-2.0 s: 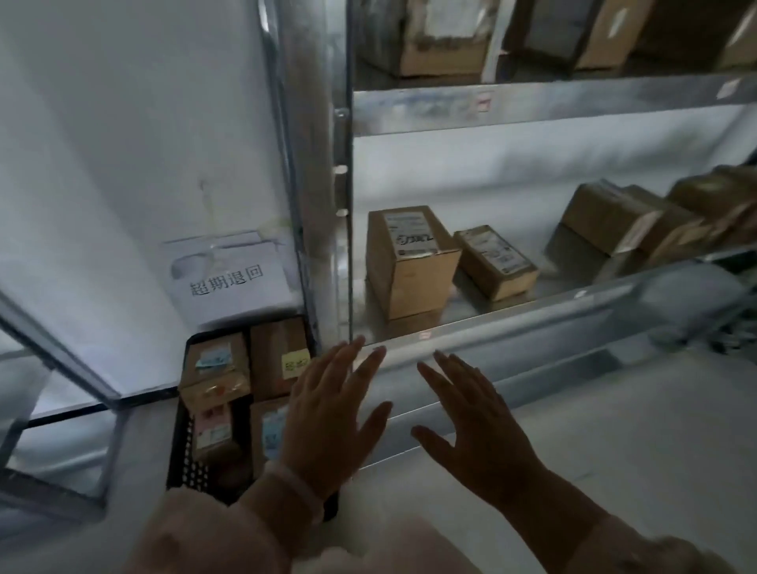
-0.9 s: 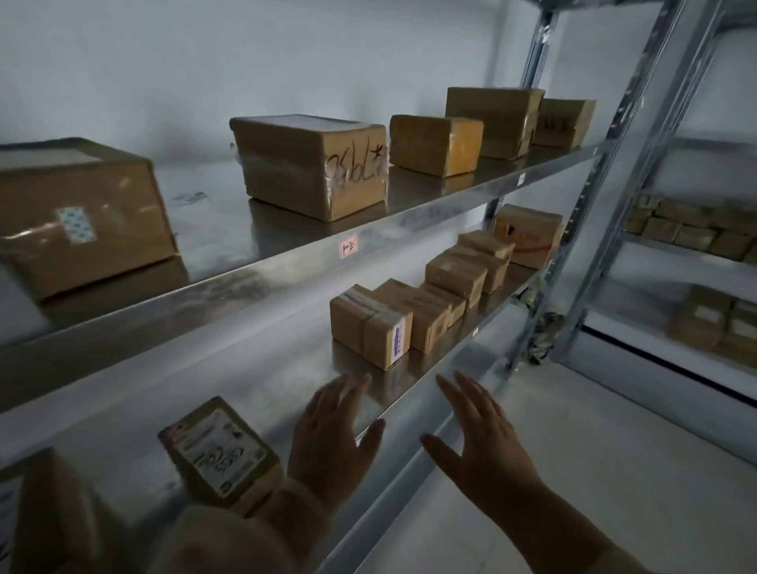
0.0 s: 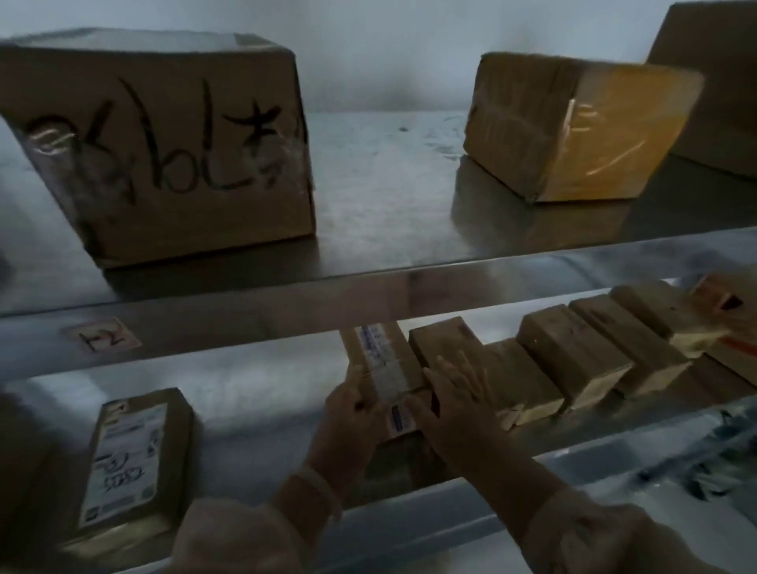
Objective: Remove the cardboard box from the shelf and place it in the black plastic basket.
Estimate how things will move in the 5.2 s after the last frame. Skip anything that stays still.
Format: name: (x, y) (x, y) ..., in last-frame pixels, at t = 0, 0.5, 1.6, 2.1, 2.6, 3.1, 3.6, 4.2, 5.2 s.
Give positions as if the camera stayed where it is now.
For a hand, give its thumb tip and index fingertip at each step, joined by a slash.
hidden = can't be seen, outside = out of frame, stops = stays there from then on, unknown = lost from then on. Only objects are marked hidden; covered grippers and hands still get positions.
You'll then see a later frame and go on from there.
cardboard box with white and purple tape: (384, 373) (338, 390) (315, 403) stops
cardboard box with blue sticky note: (450, 352) (450, 352) (455, 376) (437, 366) (450, 377) (459, 393) (474, 501) outside hidden
left hand: (394, 389)/(394, 374) (307, 400)/(319, 403) (387, 371)/(365, 329) (464, 381)/(416, 371) (423, 375)/(449, 384) (455, 438)/(427, 389) (447, 546)/(441, 489) outside unknown
right hand: (404, 392)/(419, 369) (378, 390)/(380, 353) (461, 378)/(481, 345) (455, 394)/(446, 366) (488, 374)/(477, 355) (474, 440)/(490, 388) (490, 572)/(505, 492) outside unknown

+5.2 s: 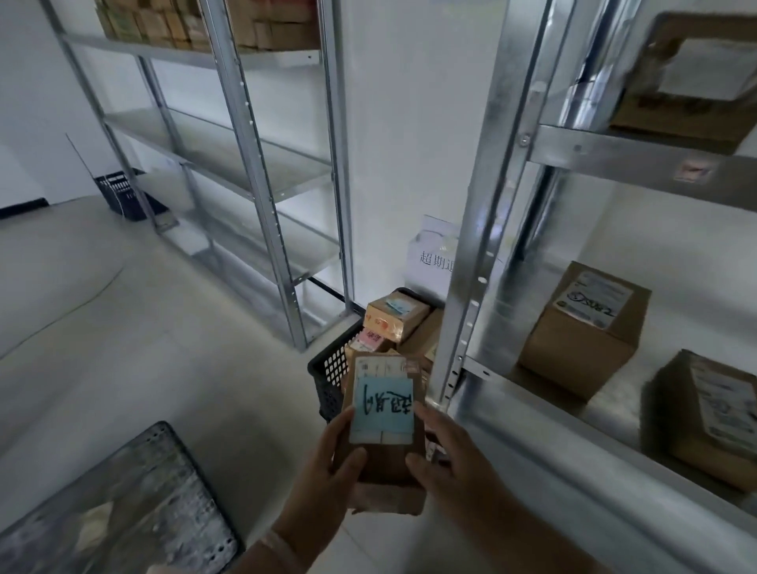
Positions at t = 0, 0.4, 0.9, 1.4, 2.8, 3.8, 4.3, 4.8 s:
cardboard box with blue sticky note: (384, 424) (352, 347) (339, 339) (356, 329) (339, 324) hidden hidden hidden
left hand: (362, 449)/(359, 412) (333, 368)/(331, 340) (325, 354)/(328, 334) (338, 342)/(347, 333) (447, 418)/(477, 384) unknown
right hand: (404, 453)/(413, 402) (380, 364)/(385, 336) (374, 345)/(383, 325) (368, 360)/(379, 343) (454, 457)/(519, 436) unknown

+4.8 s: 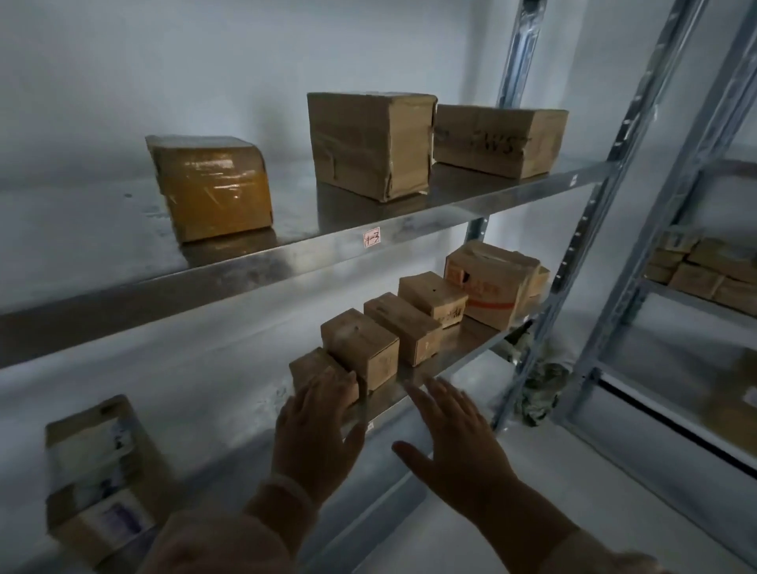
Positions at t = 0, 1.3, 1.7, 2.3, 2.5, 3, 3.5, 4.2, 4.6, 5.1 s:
small flat cardboard box with white label: (319, 372) (288, 378) (272, 390) (257, 407) stops
cardboard box with pink sticky note: (360, 349) (360, 349) (360, 349) (359, 335) (355, 346) (332, 358) (335, 350) (325, 335) (300, 377) outside
left hand: (362, 428)/(350, 386) (326, 384)/(312, 382) (269, 409)/(257, 388) (258, 409)/(251, 397) (272, 380)/(251, 362) (335, 351)/(316, 349) (313, 359)/(326, 360) (328, 347)/(310, 338) (305, 393)/(289, 377) outside
right hand: (392, 442)/(408, 376) (318, 371)/(309, 342) (302, 398)/(285, 386) (332, 345)/(332, 324) (356, 347)/(364, 324) (343, 365)/(329, 352) (363, 334)/(347, 329) (347, 346)/(340, 313) (333, 399)/(309, 358) outside

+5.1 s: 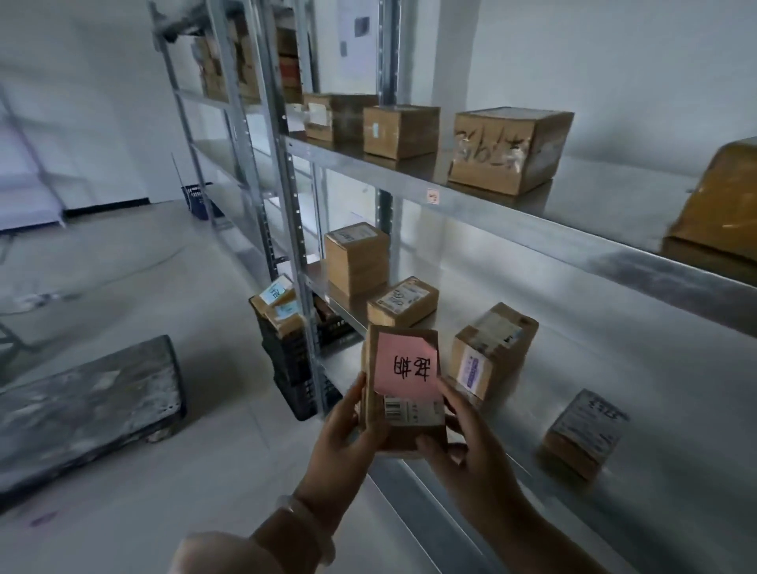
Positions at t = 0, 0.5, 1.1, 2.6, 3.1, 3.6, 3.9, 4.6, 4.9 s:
cardboard box with pink sticky note: (403, 387) (195, 320) (198, 268) (281, 267) (249, 249) hidden hidden hidden hidden
left hand: (387, 418)/(372, 372) (195, 345)/(193, 322) (198, 286)/(202, 272) (281, 287)/(291, 283) (270, 287)/(291, 272) (297, 367)/(343, 350) (378, 474)/(439, 456) outside outside
right hand: (418, 437)/(436, 378) (213, 351)/(231, 306) (211, 282)/(223, 263) (264, 277)/(285, 267) (263, 300)/(293, 286) (279, 397)/(326, 389) (334, 500)/(414, 538) outside outside

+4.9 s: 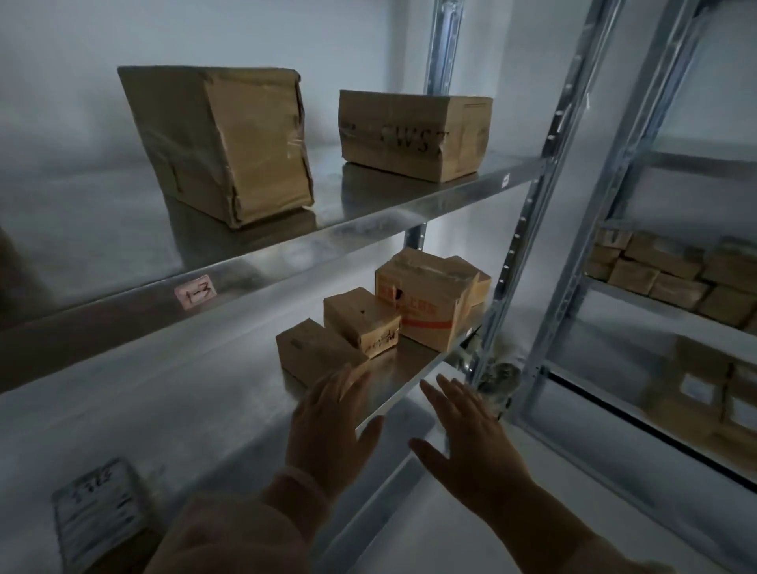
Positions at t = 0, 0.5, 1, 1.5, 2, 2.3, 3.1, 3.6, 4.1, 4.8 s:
long cardboard box with white label: (319, 353) (319, 353) (321, 364) (292, 382) (287, 375) (279, 389) (274, 397) stops
cardboard box with small hole and blue note: (362, 321) (362, 321) (362, 321) (362, 321) (362, 321) (362, 321) (369, 326) (359, 319) (352, 321) outside
left hand: (382, 411)/(369, 373) (360, 391)/(340, 365) (329, 374)/(311, 351) (293, 377)/(277, 381) (284, 388)/(275, 383) (276, 404)/(270, 401) (361, 330)/(339, 315) (376, 307)/(333, 327) (356, 342)/(362, 340) outside
right hand: (411, 439)/(429, 373) (381, 387)/(379, 352) (341, 367)/(342, 343) (324, 361)/(311, 347) (306, 381)/(305, 348) (305, 384)/(299, 354) (380, 319)/(387, 302) (384, 320)/(371, 316) (385, 309)/(368, 300) outside/(188, 510)

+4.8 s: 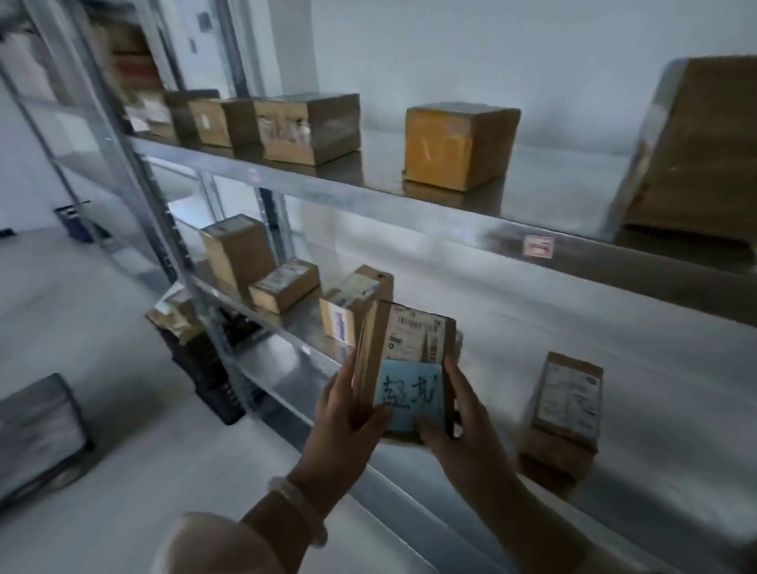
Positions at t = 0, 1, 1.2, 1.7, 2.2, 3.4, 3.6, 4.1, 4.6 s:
cardboard box with small hole and blue note: (405, 370) (83, 305) (76, 279) (88, 259) (129, 236) (236, 257) (238, 263) stops
left hand: (385, 408)/(368, 347) (72, 339)/(51, 303) (65, 309)/(49, 278) (78, 274)/(69, 255) (121, 250)/(126, 237) (225, 254)/(233, 246) (227, 256)/(238, 254) (172, 236)/(190, 230) (95, 246)/(120, 235)
right hand: (415, 418)/(435, 355) (101, 321)/(115, 281) (89, 289)/(92, 255) (87, 264)/(100, 242) (114, 235)/(128, 221) (193, 249)/(210, 244) (195, 251)/(213, 247) (162, 244)/(182, 234) (89, 262)/(117, 250)

